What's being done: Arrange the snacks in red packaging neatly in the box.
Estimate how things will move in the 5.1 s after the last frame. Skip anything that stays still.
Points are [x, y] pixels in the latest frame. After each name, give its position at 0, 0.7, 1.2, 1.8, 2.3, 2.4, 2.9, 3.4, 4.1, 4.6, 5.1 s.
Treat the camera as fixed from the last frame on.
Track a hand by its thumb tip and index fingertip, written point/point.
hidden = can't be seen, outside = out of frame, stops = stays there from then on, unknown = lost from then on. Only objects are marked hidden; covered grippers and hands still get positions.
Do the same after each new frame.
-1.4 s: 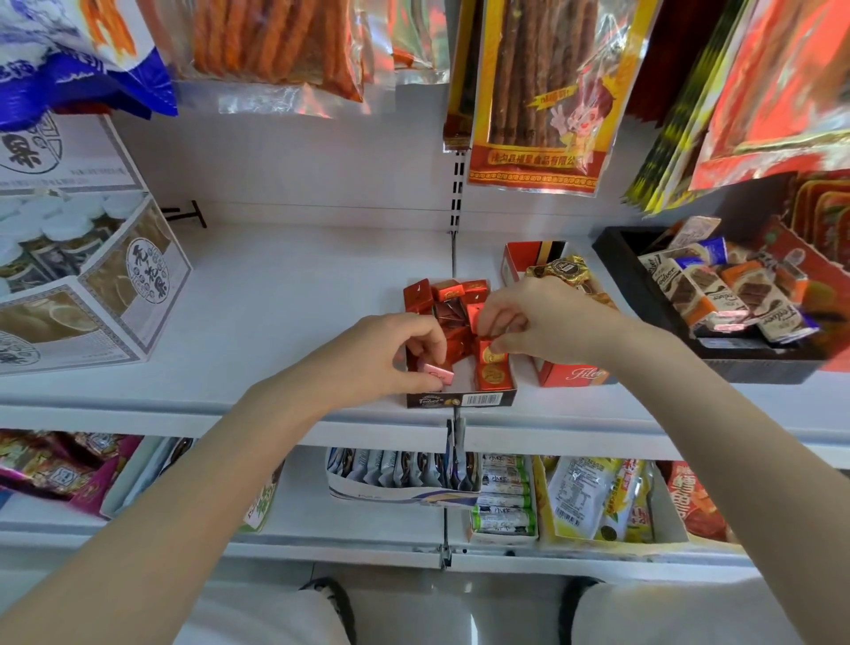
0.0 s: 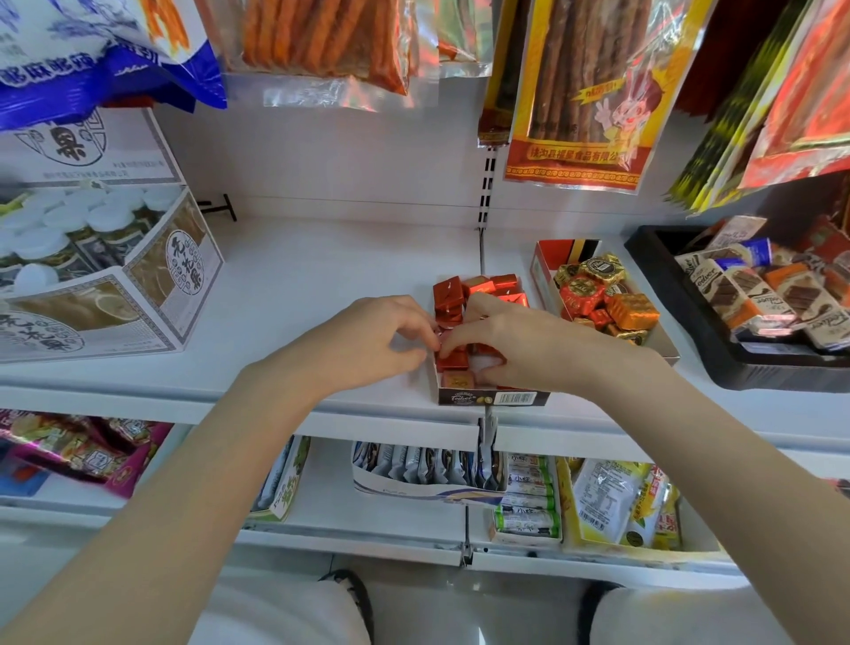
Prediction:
red wrapped square candy: hidden hidden hidden hidden hidden hidden [514, 311] [513, 309] [539, 320] [581, 326] [579, 314]
left hand: [427, 349]/[445, 351] [415, 347]/[447, 351] [416, 347]/[445, 352] [462, 372]/[487, 378] [449, 368]/[473, 378] [449, 370]/[471, 377] [450, 371]/[471, 380] [451, 371]/[472, 380] [524, 367]/[520, 358] [519, 355]/[540, 345] [520, 375]/[550, 338]
right hand: [465, 361]/[426, 352] [475, 345]/[455, 340] [474, 345]/[469, 334] [488, 368]/[478, 366] [480, 349]/[460, 321] [483, 338]/[468, 315] [523, 371]/[503, 369] [523, 309]/[498, 290] [534, 330]/[520, 298] [577, 323]/[565, 307] [577, 313]/[567, 293]

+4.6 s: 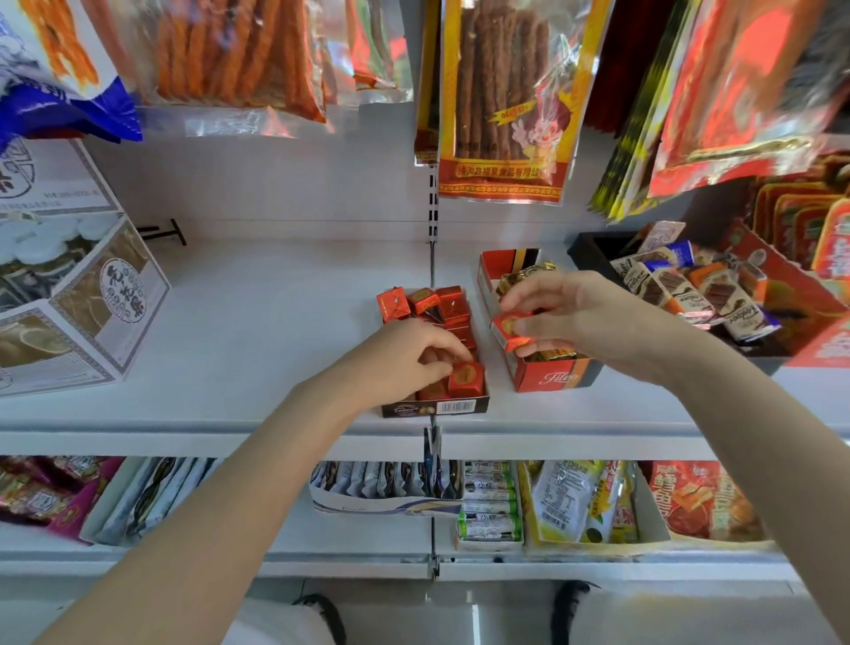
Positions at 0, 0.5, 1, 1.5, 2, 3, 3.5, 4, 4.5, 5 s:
pink wrapped square candy: hidden hidden hidden hidden hidden hidden hidden [396, 366] [403, 359] [396, 320]
red wrapped square candy: [511, 332] [511, 321] [449, 354] [426, 388] stops
red wrapped square candy: hidden hidden hidden hidden hidden hidden [436, 339] [424, 357] [424, 361] [423, 365]
left hand: [460, 364]/[481, 353] [461, 383]/[488, 345] [394, 354]/[416, 346] [381, 339]/[402, 332] [383, 360]/[391, 346] [385, 353]/[399, 356] [423, 368]/[423, 365] [415, 380]/[421, 352] [409, 360]/[402, 337] [404, 338]/[391, 318]
right hand: [508, 330]/[496, 315] [509, 320]/[498, 302] [440, 350]/[445, 334] [416, 375]/[427, 373] [389, 360]/[374, 358] [402, 355]/[403, 339] [439, 320]/[434, 322] [423, 339]/[405, 355] [422, 349]/[413, 347] [417, 304]/[409, 315]

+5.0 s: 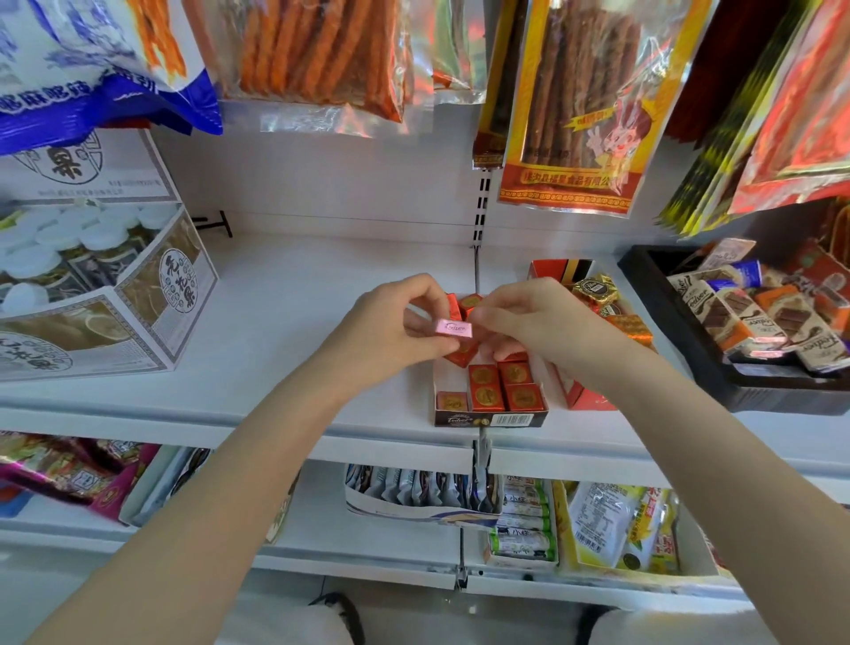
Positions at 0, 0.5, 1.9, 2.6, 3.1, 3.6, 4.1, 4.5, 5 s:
pink wrapped square candy: [454, 328] [464, 345] [449, 378] [454, 396] [455, 398] [456, 412] stops
pink wrapped square candy: hidden hidden hidden hidden [489, 333] [475, 368] [447, 386] stops
red wrapped square candy: hidden hidden hidden hidden hidden hidden hidden [455, 359] [468, 338]
left hand: [460, 347]/[449, 326] [439, 357]/[441, 335] [459, 377]/[455, 361] [472, 373]/[467, 375] [464, 382]/[471, 377] [439, 353]/[448, 352] [424, 348]/[450, 343] [424, 358]/[446, 363] [431, 376]/[452, 365]
right hand: [473, 312]/[464, 323] [468, 344]/[464, 322] [475, 334]/[471, 322] [475, 345]/[471, 332] [483, 351]/[465, 321] [470, 366]/[471, 363] [453, 369]/[434, 364] [446, 355]/[462, 343] [461, 335]/[471, 319]

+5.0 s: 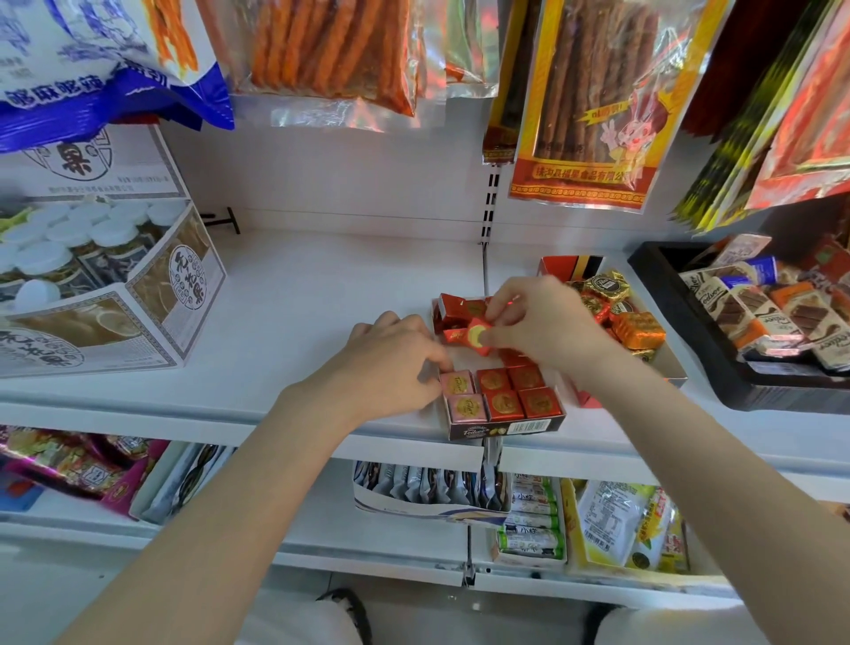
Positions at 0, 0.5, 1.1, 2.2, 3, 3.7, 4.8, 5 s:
red wrapped square candy: [478, 335] [497, 376] [494, 375] [496, 397] [492, 378] [492, 381] stops
red wrapped square candy: hidden hidden hidden hidden [515, 352] [531, 356] [531, 386] [531, 386]
left hand: [441, 373]/[461, 362] [482, 385]/[482, 366] [501, 392]/[491, 350] [482, 390]/[491, 355] [520, 392]/[510, 362] [516, 398]/[508, 367] [515, 402]/[520, 368] [514, 405]/[522, 369]
right hand: [471, 332]/[481, 316] [493, 362]/[480, 358] [500, 384]/[498, 374] [493, 394]/[496, 375] [512, 346]/[489, 328] [526, 362]/[522, 347] [524, 322]/[505, 299] [497, 347]/[478, 306]

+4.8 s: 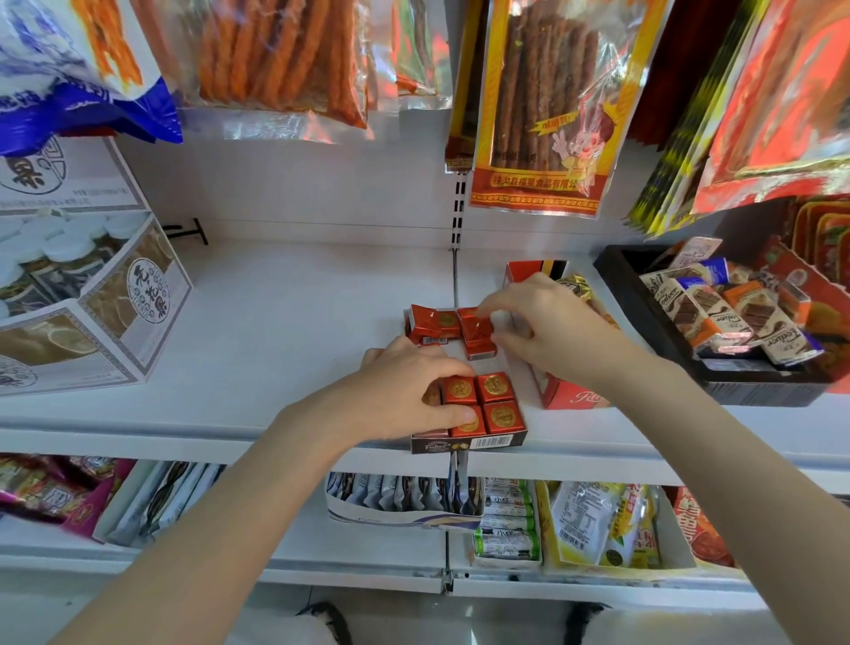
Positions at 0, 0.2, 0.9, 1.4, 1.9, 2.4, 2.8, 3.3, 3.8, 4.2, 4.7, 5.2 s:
red wrapped square candy: [479, 346] [480, 340] [484, 350] [488, 369] [484, 369] hidden hidden hidden hidden hidden hidden hidden
red wrapped square candy: [474, 323] [474, 323] [474, 323] [474, 323] [477, 345] [484, 361] stops
red wrapped square candy: hidden hidden hidden hidden hidden [475, 322] [475, 322] [474, 327] [476, 330] [483, 337] [452, 355] [460, 339]
left hand: [479, 407]/[486, 373] [478, 409]/[488, 373] [479, 410]/[487, 373] [480, 412]/[488, 373] [480, 410]/[486, 375] [479, 410]/[488, 378] [480, 410]/[478, 371] [474, 407]/[480, 342] [436, 386]/[440, 353] [438, 387]/[443, 354] [436, 378]/[448, 348] [431, 375]/[440, 350]
right hand: [488, 328]/[470, 305] [464, 352]/[445, 312] [479, 343]/[469, 332] [480, 358]/[476, 356] [480, 346]/[460, 329] [487, 359]/[472, 356] [504, 326]/[481, 336] [480, 315]/[472, 307] [471, 335]/[461, 316] [473, 330]/[465, 318] [460, 356]/[449, 344] [443, 345]/[453, 328]

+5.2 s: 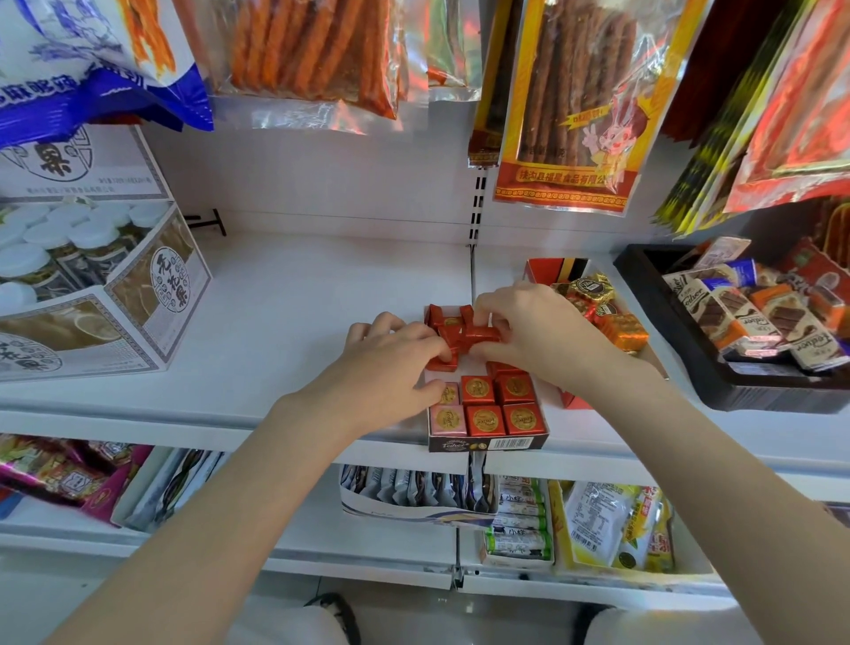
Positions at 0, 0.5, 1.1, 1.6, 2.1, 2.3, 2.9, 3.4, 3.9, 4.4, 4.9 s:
red wrapped square candy: [481, 335] [468, 362] [472, 366] [472, 366] [472, 366] hidden hidden hidden hidden hidden hidden
red wrapped square candy: hidden [456, 336] [456, 336] [459, 333] [475, 326] [476, 348] [477, 362] [477, 362] [479, 373] [475, 361] [476, 361]
left hand: [451, 371]/[460, 346] [452, 368]/[458, 345] [452, 373]/[461, 360] [441, 367]/[440, 351] [454, 377]/[467, 370] [451, 378]/[463, 363] [462, 381]/[465, 381] [448, 360]/[455, 353] [454, 383]/[465, 356] [458, 384]/[458, 374] [467, 366]/[477, 338]
right hand: [463, 341]/[474, 324] [473, 362]/[462, 350] [480, 340]/[465, 335] [456, 339]/[447, 309] [478, 326]/[482, 313] [480, 334]/[460, 325] [515, 320]/[492, 322] [493, 367]/[451, 377] [482, 383]/[476, 371] [485, 357]/[477, 359] [508, 318]/[484, 314]

